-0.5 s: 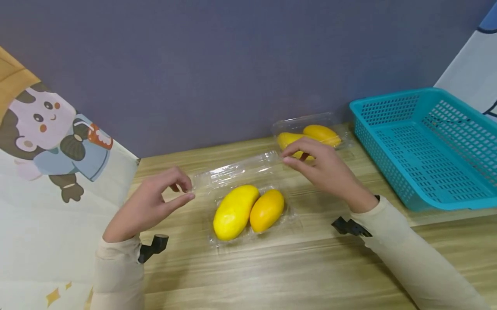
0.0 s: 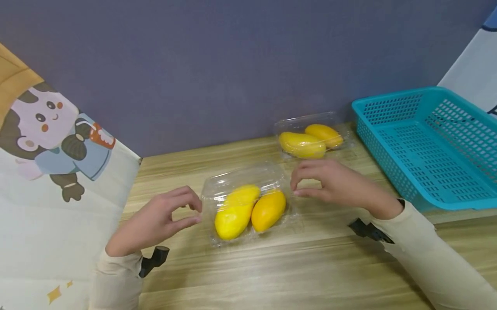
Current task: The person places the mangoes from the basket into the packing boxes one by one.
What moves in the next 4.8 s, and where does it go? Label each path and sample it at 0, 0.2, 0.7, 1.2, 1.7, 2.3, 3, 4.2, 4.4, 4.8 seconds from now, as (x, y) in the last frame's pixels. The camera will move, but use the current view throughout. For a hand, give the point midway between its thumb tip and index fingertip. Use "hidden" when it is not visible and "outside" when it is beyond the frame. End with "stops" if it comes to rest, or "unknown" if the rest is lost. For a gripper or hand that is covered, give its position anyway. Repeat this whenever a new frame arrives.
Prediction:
small orange-yellow mango: (269, 211) (269, 211) (266, 202) stops
left hand: (201, 220) (205, 227) (205, 230) (206, 230) (214, 232) (218, 234) stops
right hand: (298, 195) (299, 202) (296, 211) (297, 213) (295, 210) (297, 202) (296, 209) (295, 214) stops

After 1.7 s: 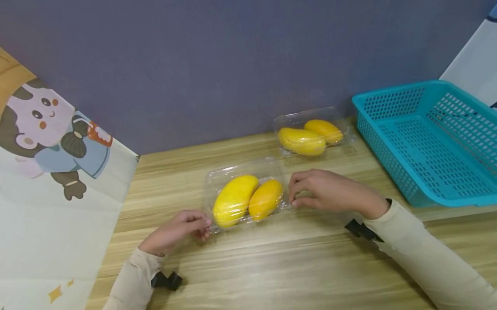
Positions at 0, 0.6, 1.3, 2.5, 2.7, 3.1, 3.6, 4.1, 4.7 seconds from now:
right hand: (294, 208) (296, 200) (296, 207) (295, 211) (295, 212) (295, 212) (295, 211) (295, 198) (280, 202)

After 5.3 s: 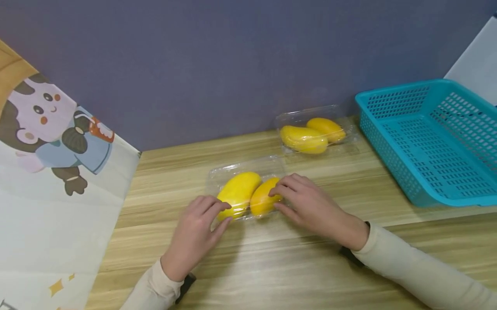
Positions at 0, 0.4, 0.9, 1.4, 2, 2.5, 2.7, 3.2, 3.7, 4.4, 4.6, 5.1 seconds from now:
clear plastic clamshell box: (249, 190) (249, 190) (248, 188) (247, 181) (245, 172) (244, 168) (245, 165) (243, 160) (243, 154) (242, 147) (242, 145) hidden
small orange-yellow mango: (267, 196) (267, 196) (265, 195) (263, 188) (260, 180) (259, 175) (258, 172) (257, 167) (255, 161) (253, 154) (253, 152) hidden
left hand: (231, 216) (236, 215) (235, 211) (234, 202) (232, 191) (232, 184) (231, 180) (230, 173) (230, 166) (229, 157) (229, 155) unknown
right hand: (274, 203) (271, 205) (270, 202) (267, 194) (265, 183) (263, 176) (262, 174) (261, 167) (260, 161) (258, 153) (257, 151) unknown

